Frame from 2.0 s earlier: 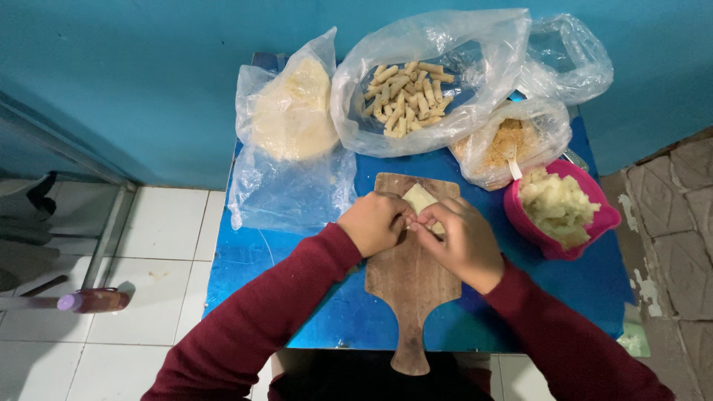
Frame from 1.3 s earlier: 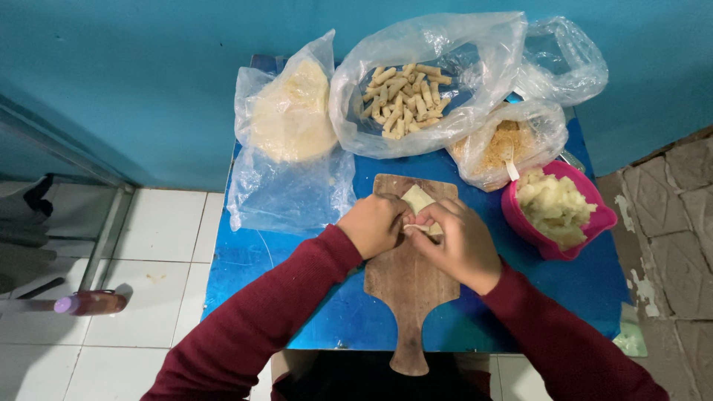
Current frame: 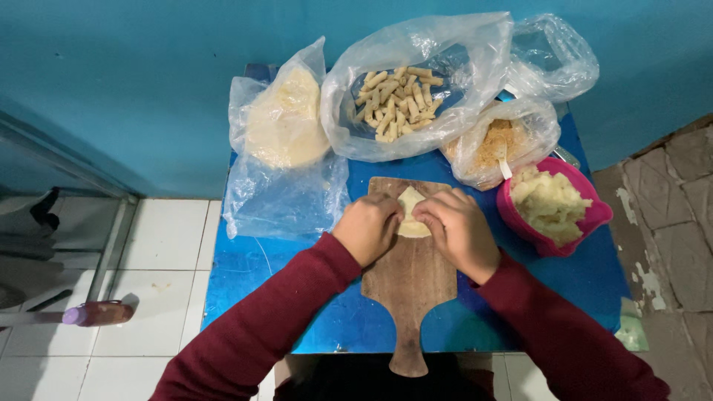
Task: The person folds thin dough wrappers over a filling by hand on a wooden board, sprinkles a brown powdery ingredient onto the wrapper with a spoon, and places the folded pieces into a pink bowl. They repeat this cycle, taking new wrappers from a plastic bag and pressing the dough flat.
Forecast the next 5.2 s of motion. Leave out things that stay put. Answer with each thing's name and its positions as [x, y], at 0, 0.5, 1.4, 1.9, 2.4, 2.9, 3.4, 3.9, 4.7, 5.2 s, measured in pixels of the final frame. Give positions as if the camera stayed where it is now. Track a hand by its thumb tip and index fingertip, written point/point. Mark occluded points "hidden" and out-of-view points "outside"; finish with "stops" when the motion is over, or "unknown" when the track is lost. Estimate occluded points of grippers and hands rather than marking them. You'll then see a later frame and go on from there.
small white plastic spoon: [504, 164] [504, 164] [504, 164] [504, 164] [504, 164] [509, 154] [515, 145] [519, 144] [464, 191] [439, 208]
left hand: [396, 216]/[398, 215] [397, 215]/[394, 210] [396, 219]/[393, 196] [397, 219]/[393, 199] [408, 219]/[411, 197] [406, 210]/[407, 192] [403, 143]/[402, 103] [400, 224]/[391, 214] [395, 216]/[389, 206] [391, 219]/[384, 211]
right hand: [418, 215]/[420, 213] [419, 214]/[414, 206] [424, 199]/[422, 185] [418, 189]/[421, 186] [422, 196]/[416, 215] [500, 166]/[524, 150] [505, 141]/[514, 128] [542, 121]/[530, 117] [501, 177]/[485, 176] [466, 202]/[456, 203]

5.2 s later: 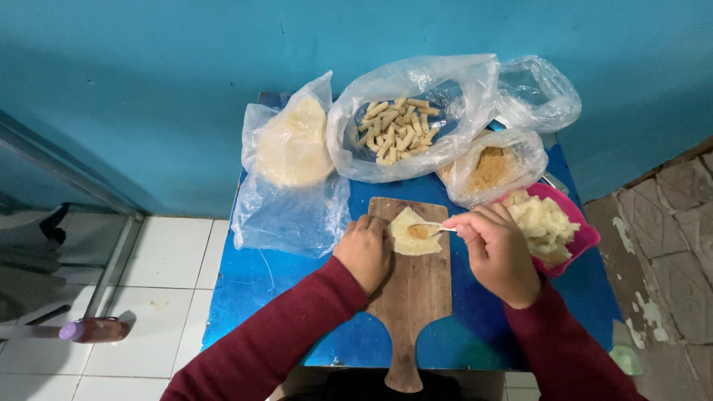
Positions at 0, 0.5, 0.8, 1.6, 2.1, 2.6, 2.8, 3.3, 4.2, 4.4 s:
small white plastic spoon: [435, 228] [432, 226] [513, 180] [488, 183] stops
left hand: [389, 239]/[383, 232] [389, 240]/[382, 235] [391, 240]/[386, 229] [409, 241]/[415, 215] [405, 244]/[413, 229] [401, 246]/[406, 236] [409, 251]/[405, 237] [403, 227]/[403, 226] [403, 233]/[403, 230] [404, 236]/[402, 232]
right hand: [459, 223]/[450, 224] [457, 232]/[448, 229] [524, 187]/[516, 179] [430, 250]/[439, 246] [432, 233]/[435, 225] [425, 255]/[420, 240] [422, 240]/[422, 234] [417, 249]/[419, 241] [414, 240]/[417, 234] [413, 238]/[416, 233]

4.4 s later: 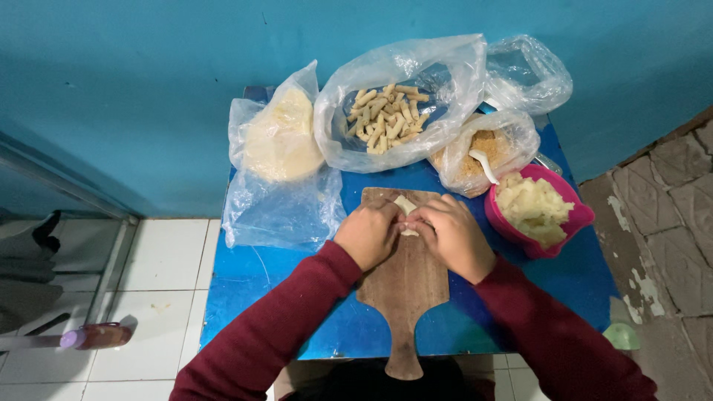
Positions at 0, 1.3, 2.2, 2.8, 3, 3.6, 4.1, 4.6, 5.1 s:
small white plastic spoon: [485, 165] [485, 165] [485, 165] [485, 165] [485, 165] [489, 148] [502, 152] [511, 152] [441, 221]
thin dough wrapper: [405, 208] [402, 202] [397, 200] [405, 206] [402, 216] [365, 148] hidden hidden hidden
thin dough wrapper: [409, 232] [409, 232] [409, 232] [409, 232] [409, 232] [409, 232] [412, 223] [435, 243] [402, 253]
left hand: [401, 224]/[398, 219] [399, 211]/[400, 201] [399, 207]/[392, 191] [414, 207]/[418, 193] [413, 225]/[414, 216] [383, 131]/[365, 109] [395, 213]/[388, 207] [424, 228]/[416, 216] [382, 245]/[381, 212]
right hand: [409, 225]/[413, 220] [411, 211]/[408, 206] [411, 199]/[393, 186] [415, 196]/[412, 188] [443, 191]/[450, 182] [474, 139]/[477, 129] [506, 116]/[499, 120] [531, 114]/[522, 117] [472, 208]/[459, 209]

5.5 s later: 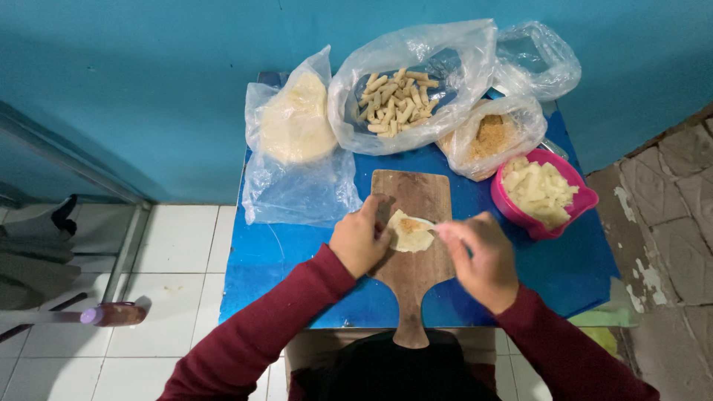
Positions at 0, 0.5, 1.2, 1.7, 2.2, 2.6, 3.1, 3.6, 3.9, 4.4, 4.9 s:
small white plastic spoon: [427, 224] [492, 145] [482, 152] stops
thin dough wrapper: [410, 233] [407, 232] [407, 233] [406, 231] [405, 231] [403, 230] [403, 230] [400, 229] [398, 228] [399, 220] [398, 216]
left hand: [388, 230]/[387, 199] [385, 229]/[387, 203] [385, 226]/[386, 205] [386, 226]/[386, 206] [385, 225]/[386, 203] [385, 226]/[387, 204] [387, 228]/[388, 204] [392, 235]/[398, 208] [389, 238]/[397, 230] [395, 235]/[394, 229] [397, 220]/[389, 211]
right hand: [447, 236]/[440, 228] [497, 155]/[496, 152] [510, 216]/[516, 209] [503, 209]/[511, 199] [433, 231]/[399, 213] [433, 223]/[402, 210] [421, 238]/[427, 231] [417, 231]/[415, 218] [408, 235]/[409, 227] [411, 236]/[414, 234] [405, 223]/[417, 219]

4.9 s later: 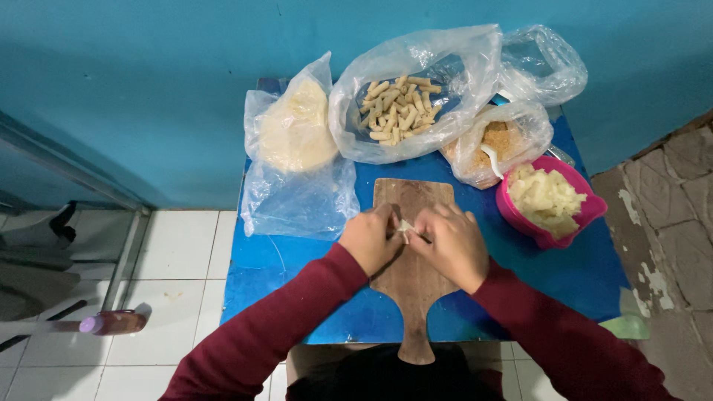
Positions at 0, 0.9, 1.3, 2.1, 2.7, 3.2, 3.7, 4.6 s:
left hand: [403, 231]/[394, 221] [396, 230]/[395, 225] [396, 231]/[395, 225] [390, 219]/[393, 215] [405, 234]/[404, 229] [377, 235]/[364, 234] [295, 208]/[294, 204] [300, 137]/[290, 125]
right hand: [412, 234]/[424, 230] [410, 231]/[414, 226] [411, 230]/[411, 228] [420, 232]/[400, 210] [429, 198]/[429, 182] [424, 207]/[423, 191] [428, 204]/[426, 194] [422, 208]/[421, 201]

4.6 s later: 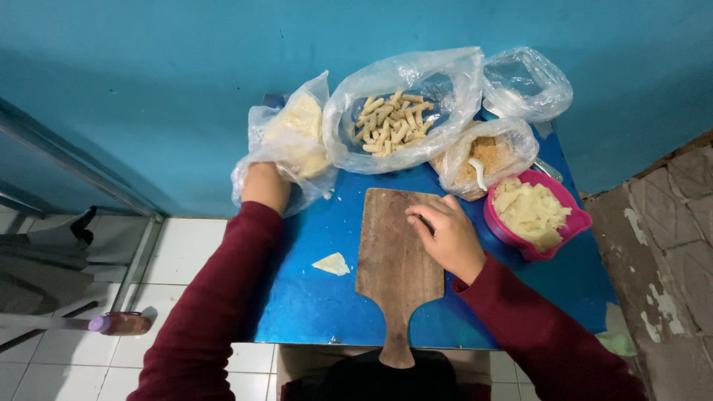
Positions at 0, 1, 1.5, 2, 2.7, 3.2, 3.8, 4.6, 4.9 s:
small torn dough wrapper scrap: [332, 264] [318, 231] [310, 215] [295, 220] stops
small stack of triangular dough wrappers: hidden [403, 251] [406, 243] [423, 211] [408, 239] [387, 228] [377, 219] [377, 223] [380, 234]
left hand: [291, 146]/[282, 135] [377, 278]/[374, 256] [309, 222]/[303, 220] [318, 250]/[316, 244] [388, 350]/[418, 334] [368, 200]/[406, 202] [371, 229]/[375, 179] [385, 234]/[373, 184] [382, 238]/[371, 182]
right hand: [409, 218]/[408, 211] [408, 244]/[393, 230] [410, 223]/[399, 222] [427, 212]/[427, 193] [422, 231]/[424, 228] [394, 222]/[398, 199] [385, 237]/[386, 225] [387, 241]/[387, 229] [401, 219]/[398, 216]

